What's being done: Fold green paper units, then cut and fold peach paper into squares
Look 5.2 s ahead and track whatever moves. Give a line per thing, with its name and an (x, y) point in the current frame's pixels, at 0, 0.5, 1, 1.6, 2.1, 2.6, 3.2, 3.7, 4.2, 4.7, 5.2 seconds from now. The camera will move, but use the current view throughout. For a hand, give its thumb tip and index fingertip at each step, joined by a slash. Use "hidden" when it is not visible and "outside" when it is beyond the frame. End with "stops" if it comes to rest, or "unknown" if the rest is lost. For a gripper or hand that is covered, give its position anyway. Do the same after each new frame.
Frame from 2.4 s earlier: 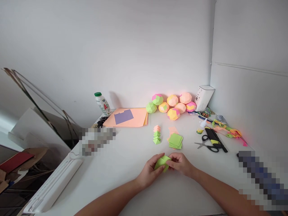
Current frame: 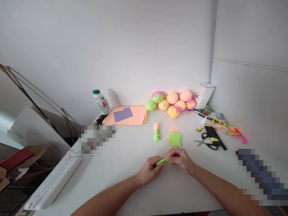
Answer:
green origami paper: (162, 161) (162, 160) (163, 165) (164, 165) (164, 165) (164, 161) (164, 161) (165, 162) (165, 161) (163, 168) (162, 167)
left hand: (165, 163)/(168, 166) (165, 161)/(163, 166) (164, 161)/(164, 166) (163, 161)/(162, 165) (160, 159)/(160, 162) (160, 159)/(157, 162) (160, 155)/(159, 158) (163, 158)/(165, 159) (163, 159)/(165, 158) (165, 160)/(166, 166) (165, 160)/(164, 166)
right hand: (168, 159)/(169, 159) (166, 159)/(167, 159) (165, 161)/(164, 162) (164, 162)/(163, 164) (165, 162)/(164, 163) (172, 156)/(174, 157) (170, 151)/(169, 157) (168, 157)/(165, 156) (168, 159)/(164, 156) (167, 161)/(163, 161) (167, 158)/(165, 159)

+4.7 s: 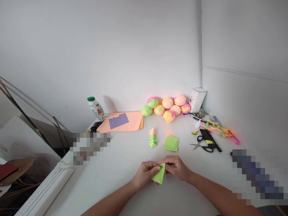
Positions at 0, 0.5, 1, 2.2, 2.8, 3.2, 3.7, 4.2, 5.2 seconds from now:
green origami paper: (159, 174) (159, 173) (158, 172) (161, 168) (160, 174) (159, 174) (161, 168) (160, 170) (158, 174)
left hand: (161, 166)/(162, 172) (161, 165)/(161, 172) (159, 166)/(160, 175) (159, 172)/(162, 169) (160, 171)/(163, 173) (158, 170)/(162, 169) (158, 170)/(161, 167) (158, 166)/(162, 167) (160, 165)/(163, 167)

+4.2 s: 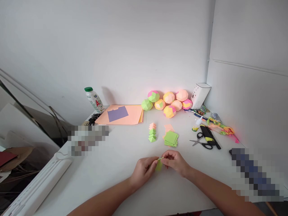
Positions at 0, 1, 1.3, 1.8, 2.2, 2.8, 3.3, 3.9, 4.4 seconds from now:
left hand: (157, 161)/(161, 161) (159, 160)/(162, 162) (159, 161)/(163, 163) (159, 163)/(162, 167) stops
right hand: (161, 161)/(163, 160) (159, 162)/(163, 162) (159, 161)/(161, 161) (160, 162)/(161, 164) (160, 162)/(162, 165) (162, 159)/(161, 165) (162, 159)/(163, 167) (162, 161)/(163, 165) (160, 162)/(161, 165)

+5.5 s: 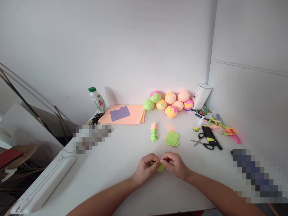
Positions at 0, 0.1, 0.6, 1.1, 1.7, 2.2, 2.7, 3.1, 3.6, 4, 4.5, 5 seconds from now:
green origami paper: (160, 167) (161, 164) (162, 164) (161, 162) (163, 166) (162, 166) (160, 162) (160, 161) (162, 164) stops
left hand: (160, 162)/(159, 166) (158, 160)/(157, 164) (160, 159)/(158, 164) (158, 157)/(159, 159) (161, 167)/(163, 153) (160, 163)/(162, 160) (160, 165)/(164, 156) (160, 164)/(165, 160) (161, 164)/(166, 163) (161, 164)/(164, 169) (162, 164)/(160, 167) (161, 161)/(160, 162)
right hand: (161, 161)/(163, 165) (164, 159)/(165, 162) (164, 156)/(166, 160) (164, 158)/(166, 159) (163, 160)/(163, 162) (162, 163)/(168, 165) (163, 162)/(167, 164) (164, 161)/(168, 161) (163, 162)/(165, 161) (164, 160)/(164, 161) (163, 159)/(164, 162) (163, 160)/(159, 161)

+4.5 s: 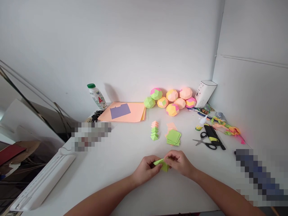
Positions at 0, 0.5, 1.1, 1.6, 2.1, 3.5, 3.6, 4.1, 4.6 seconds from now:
left hand: (163, 164)/(161, 167) (162, 161)/(161, 162) (162, 159)/(158, 162) (157, 156)/(155, 160) (160, 160)/(157, 163) (158, 153)/(158, 156) (159, 155)/(159, 153) (160, 157)/(160, 152) (161, 162)/(162, 156)
right hand: (164, 159)/(165, 162) (164, 160)/(160, 160) (164, 161)/(163, 168) (165, 159)/(163, 165) (164, 161)/(163, 165) (166, 157)/(162, 161) (166, 158)/(161, 159) (167, 158)/(164, 153) (165, 160)/(162, 157)

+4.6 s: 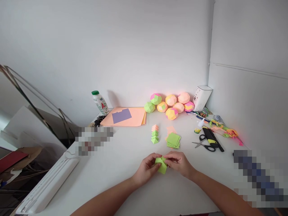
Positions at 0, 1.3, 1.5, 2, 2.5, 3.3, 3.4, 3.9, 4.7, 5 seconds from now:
left hand: (161, 163)/(162, 158) (161, 164)/(162, 157) (161, 164)/(161, 157) (161, 163)/(162, 159) (161, 162)/(162, 166) (161, 163)/(163, 165) (161, 163)/(163, 166) (162, 163)/(162, 168) stops
right hand: (165, 161)/(162, 159) (165, 162)/(162, 160) (165, 163)/(161, 161) (165, 164)/(160, 162) (164, 163)/(161, 162) (163, 164)/(161, 166) (163, 164)/(162, 167) (164, 163)/(163, 167) (163, 164)/(166, 167) (163, 164)/(167, 168)

